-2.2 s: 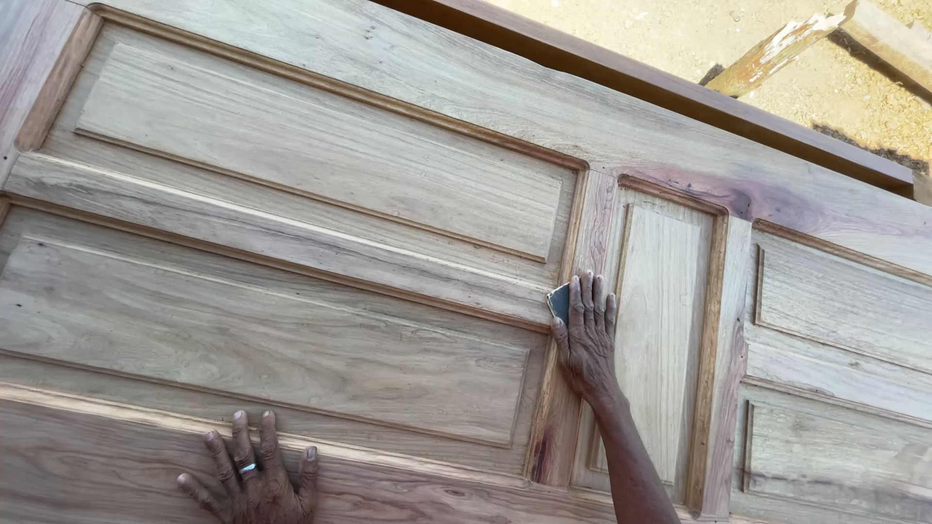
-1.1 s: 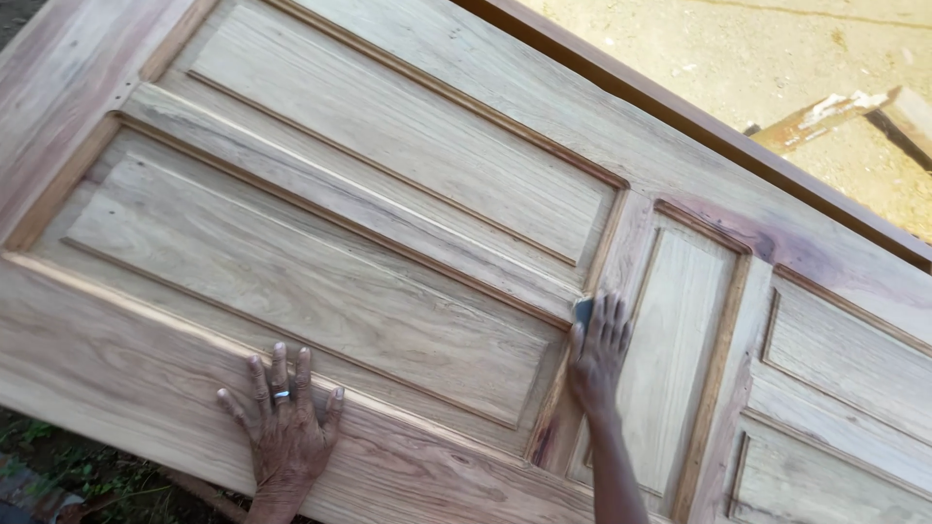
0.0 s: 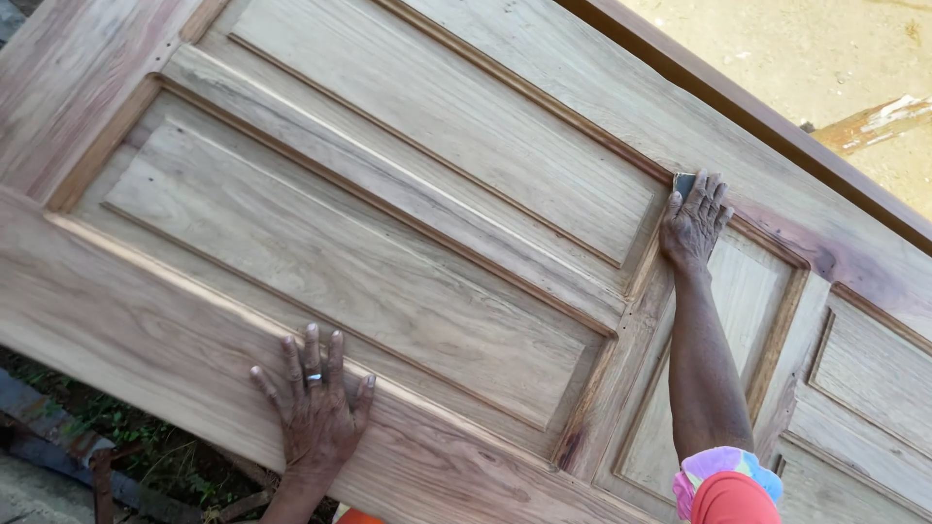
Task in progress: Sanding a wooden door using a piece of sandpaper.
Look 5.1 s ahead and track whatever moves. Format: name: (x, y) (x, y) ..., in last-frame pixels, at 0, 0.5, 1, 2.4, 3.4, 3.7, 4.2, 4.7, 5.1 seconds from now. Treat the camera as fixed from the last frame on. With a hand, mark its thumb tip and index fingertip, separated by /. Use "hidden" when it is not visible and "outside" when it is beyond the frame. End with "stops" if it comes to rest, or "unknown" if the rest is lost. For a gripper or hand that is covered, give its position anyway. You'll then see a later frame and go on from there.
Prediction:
dark sandpaper block: (689, 188) (599, 383) (630, 326) (559, 463) (638, 517) (543, 483) (322, 373) outside (554, 464)
left hand: (371, 378)/(333, 334) (366, 373)/(329, 324) (368, 375)/(330, 325) (161, 281)/(100, 250) (159, 278)/(100, 254) (146, 282)/(111, 254) (154, 289)/(114, 263) (173, 285)/(123, 254) (173, 280)/(124, 251)
right hand: (678, 195)/(708, 173) (585, 396)/(618, 366) (616, 337)/(648, 310) (535, 465)/(565, 434) (601, 506)/(638, 486) (515, 489)/(552, 457) (290, 408)/(294, 355) (578, 522)/(613, 494) (529, 459)/(575, 445)

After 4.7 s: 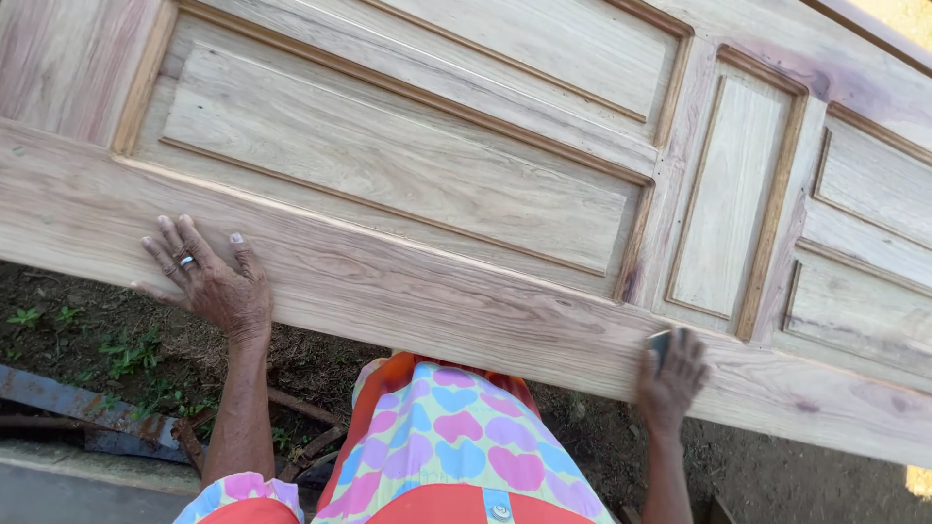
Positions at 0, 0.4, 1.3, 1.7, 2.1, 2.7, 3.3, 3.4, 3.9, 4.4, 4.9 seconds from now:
dark sandpaper block: (667, 348) (611, 312) (685, 353) (528, 308) (661, 360) (577, 318) (697, 337) (739, 351) (631, 318) (709, 346) (830, 379)
left hand: (236, 234)/(180, 216) (235, 229)/(180, 213) (229, 244)/(174, 226) (226, 247)/(169, 230) (227, 246)/(172, 227) (220, 220)/(163, 199) (214, 214)/(162, 197) (222, 215)/(164, 193) (298, 228)/(241, 199) (447, 276)/(433, 231) (439, 255)/(391, 216)
right hand: (642, 351)/(666, 321) (588, 315)/(625, 292) (668, 357)/(702, 347) (489, 363)/(505, 308) (619, 381)/(647, 345) (522, 351)/(552, 309) (655, 354)/(686, 326) (696, 359)/(730, 336) (574, 343)/(617, 311) (667, 371)/(701, 342) (791, 373)/(822, 366)

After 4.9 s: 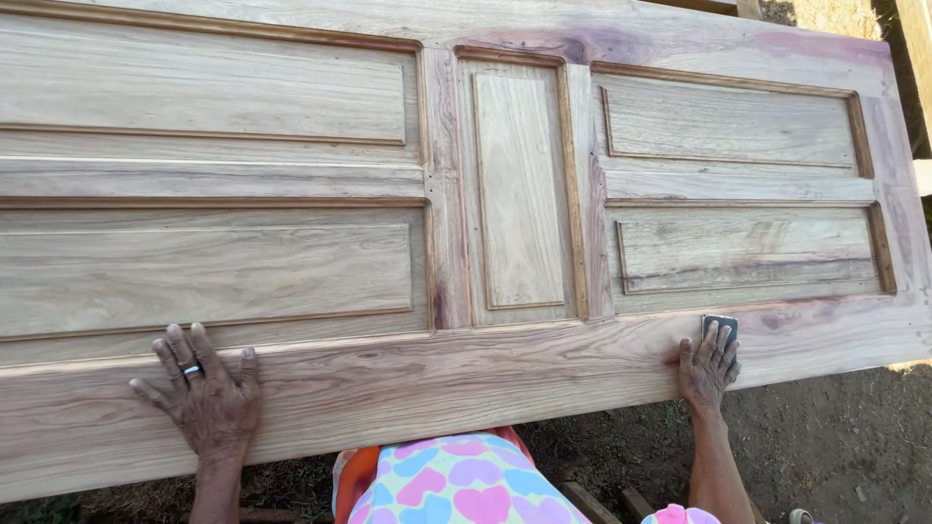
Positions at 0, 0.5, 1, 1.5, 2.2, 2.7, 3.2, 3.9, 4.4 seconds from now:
dark sandpaper block: (719, 332) (584, 338) (743, 315) (675, 315) (769, 323) (612, 338) (729, 323) (631, 355) (767, 309)
left hand: (249, 353)/(190, 326) (276, 322)/(213, 306) (312, 330)/(250, 320) (310, 329)/(240, 331) (312, 332)/(244, 336) (303, 337)/(233, 342) (297, 331)/(229, 338) stops
right hand: (682, 338)/(713, 318) (547, 394)/(568, 338) (709, 335)/(738, 306) (637, 347)/(661, 309) (734, 335)/(765, 310) (582, 391)/(594, 336) (698, 350)/(722, 318) (601, 410)/(615, 354) (727, 322)/(755, 298)

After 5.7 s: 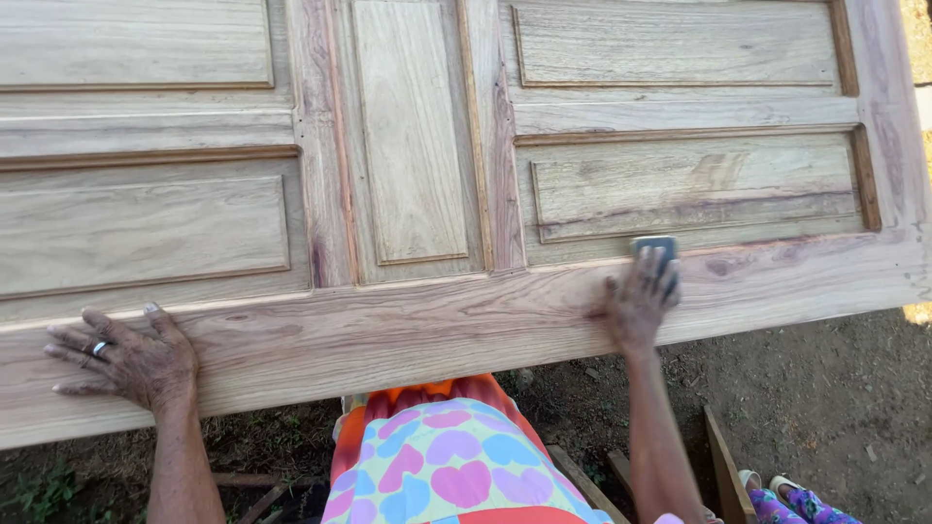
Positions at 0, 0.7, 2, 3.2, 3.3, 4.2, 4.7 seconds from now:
dark sandpaper block: (655, 258) (720, 293) (659, 296) (720, 300) (718, 303) (674, 293) (529, 311)
left hand: (149, 303)/(78, 316) (143, 305)/(72, 311) (342, 365)/(307, 329) (33, 347)/(4, 336) (96, 342)/(64, 321) (339, 344)/(321, 297) (342, 335)/(326, 290)
right hand: (607, 276)/(646, 247) (671, 301)/(714, 281) (612, 319)/(646, 287) (676, 302)/(721, 290) (672, 302)/(718, 294) (628, 306)/(673, 287) (480, 363)/(516, 312)

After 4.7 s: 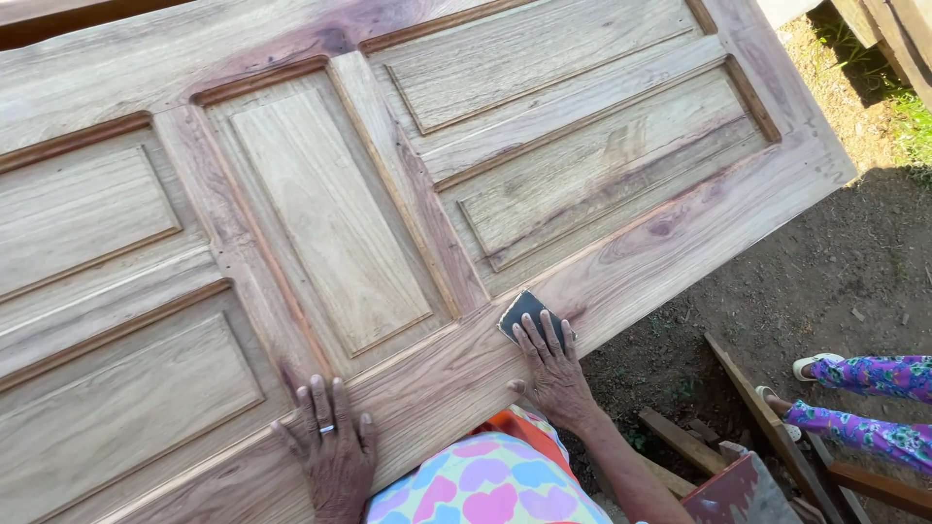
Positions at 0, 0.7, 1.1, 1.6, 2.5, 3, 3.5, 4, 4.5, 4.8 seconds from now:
dark sandpaper block: (530, 320) (728, 167) (700, 180) (581, 248) (548, 263) (650, 200) (547, 265) (688, 176) (720, 164) (650, 209)
left hand: (367, 417)/(334, 381) (435, 361)/(391, 347) (458, 342)/(417, 327) (465, 340)/(426, 325) (468, 338)/(428, 322) (472, 333)/(430, 318) (494, 318)/(451, 296) (495, 313)/(447, 308) (499, 302)/(446, 306) (506, 312)/(456, 317)
right hand: (506, 386)/(519, 326) (701, 195)/(720, 164) (672, 221)/(692, 182) (592, 309)/(574, 257) (550, 288)/(532, 264) (642, 224)/(644, 193) (560, 323)/(532, 274) (690, 207)/(683, 168) (706, 196)/(717, 155) (653, 256)/(635, 211)

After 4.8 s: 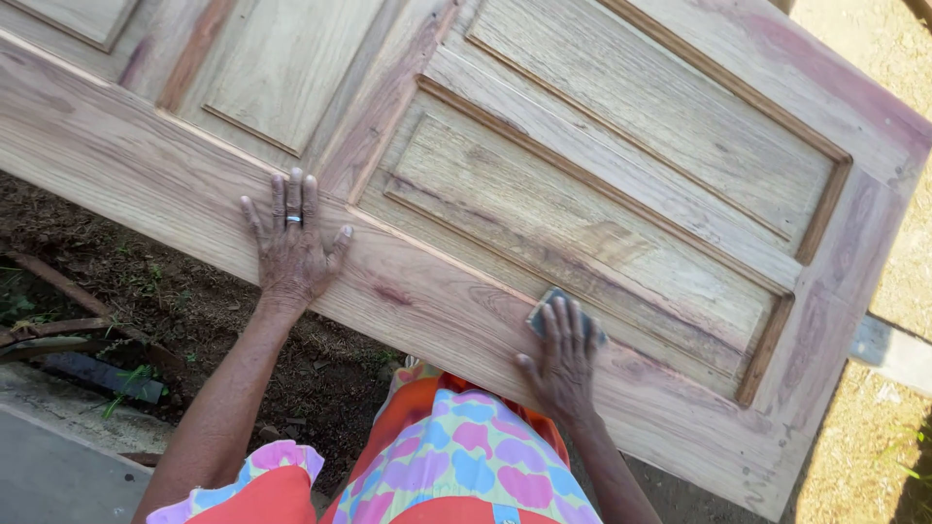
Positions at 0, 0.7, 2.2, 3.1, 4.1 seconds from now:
dark sandpaper block: (562, 317) (561, 318) (449, 264) (654, 362) (707, 386)
left hand: (346, 226)/(304, 173) (354, 226)/(311, 173) (342, 223)/(308, 178) (344, 218)/(287, 188) (459, 267)/(407, 236)
right hand: (517, 356)/(549, 305) (559, 337)/(556, 304) (457, 284)/(435, 249) (654, 384)/(656, 348) (698, 403)/(712, 375)

